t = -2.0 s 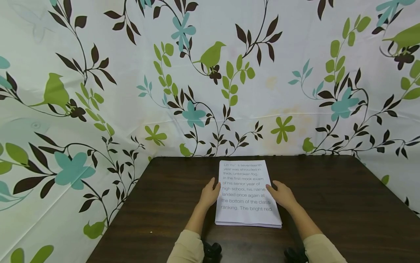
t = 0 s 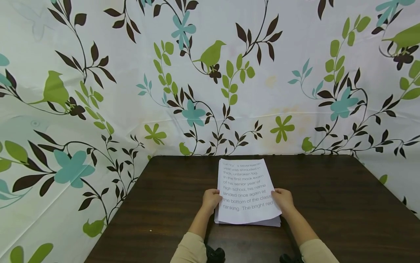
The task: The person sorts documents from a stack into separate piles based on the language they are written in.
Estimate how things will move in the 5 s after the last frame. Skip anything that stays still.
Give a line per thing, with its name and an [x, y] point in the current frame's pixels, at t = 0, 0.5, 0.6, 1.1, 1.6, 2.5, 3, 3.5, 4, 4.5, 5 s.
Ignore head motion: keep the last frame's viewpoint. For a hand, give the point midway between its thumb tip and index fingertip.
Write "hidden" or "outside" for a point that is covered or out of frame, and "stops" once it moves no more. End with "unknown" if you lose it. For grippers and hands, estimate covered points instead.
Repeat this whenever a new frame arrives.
white sheet with English text: [246, 191] [242, 188] [240, 187] [226, 182] [207, 178] [188, 179] [186, 185] [186, 189] stops
left hand: [219, 198] [213, 197] [211, 196] [196, 192] [177, 188] [156, 188] [154, 192] [155, 196] stops
right hand: [273, 195] [270, 197] [268, 196] [251, 190] [232, 184] [211, 188] [208, 194] [207, 198] stops

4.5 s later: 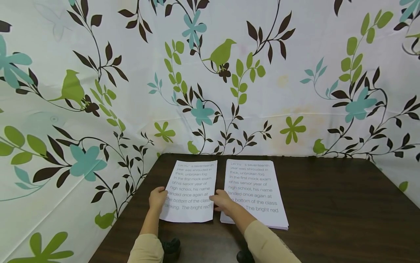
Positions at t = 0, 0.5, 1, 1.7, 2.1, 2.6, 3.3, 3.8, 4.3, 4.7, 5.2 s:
left hand: [160, 193] [161, 193] [164, 190] [183, 179] [197, 174] [210, 175] [222, 186] [226, 189] [227, 187] [224, 188] [224, 195]
right hand: [211, 197] [211, 196] [211, 194] [235, 179] [248, 175] [267, 178] [279, 190] [278, 191] [278, 186] [283, 189] [280, 198]

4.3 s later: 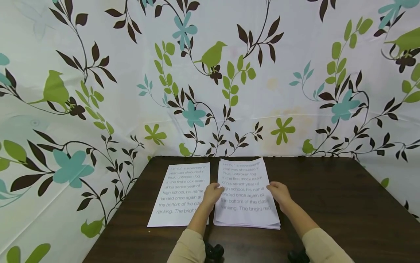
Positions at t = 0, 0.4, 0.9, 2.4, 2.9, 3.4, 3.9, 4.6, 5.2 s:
white sheet with English text: [245, 191] [246, 191] [245, 191] [227, 179] [213, 176] [199, 174] [190, 178] [185, 185] [184, 191]
left hand: [220, 189] [216, 190] [217, 197] [195, 188] [181, 185] [166, 184] [156, 189] [151, 194] [152, 198]
right hand: [269, 186] [275, 189] [272, 198] [254, 187] [239, 183] [226, 180] [216, 184] [209, 192] [206, 198]

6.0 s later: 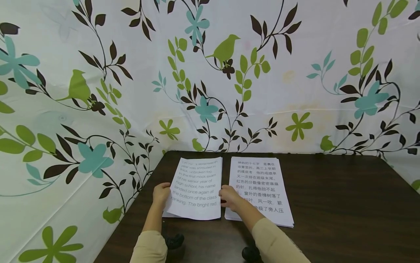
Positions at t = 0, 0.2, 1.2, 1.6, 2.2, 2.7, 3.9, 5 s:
left hand: [165, 189] [166, 188] [166, 184] [174, 180] [185, 175] [201, 172] [225, 183] [229, 188]
right hand: [218, 194] [218, 193] [218, 191] [223, 183] [239, 175] [256, 172] [283, 183] [284, 188]

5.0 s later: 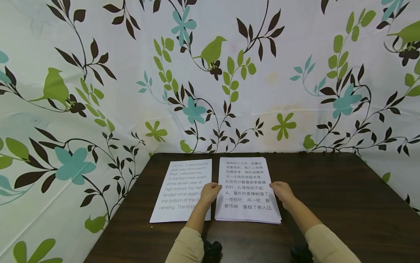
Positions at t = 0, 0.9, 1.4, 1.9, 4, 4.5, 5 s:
white sheet with Chinese text: [245, 188] [246, 188] [246, 187] [248, 185] [293, 168] [312, 168] [321, 175]
left hand: [219, 189] [217, 190] [219, 197] [222, 197] [265, 179] [281, 180] [289, 186]
right hand: [271, 186] [272, 190] [274, 194] [278, 191] [333, 173] [355, 175] [366, 182]

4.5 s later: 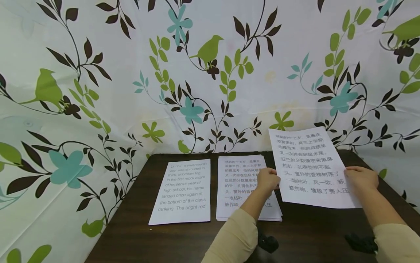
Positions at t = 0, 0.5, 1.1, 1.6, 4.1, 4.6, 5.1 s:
white sheet with Chinese text: [310, 166] [319, 173] [319, 185] [317, 189] [312, 189] stops
left hand: [280, 179] [287, 185] [289, 194] [290, 200] [237, 169] [222, 174] [217, 184]
right hand: [353, 172] [363, 179] [359, 188] [356, 193] [311, 164] [288, 167] [274, 176]

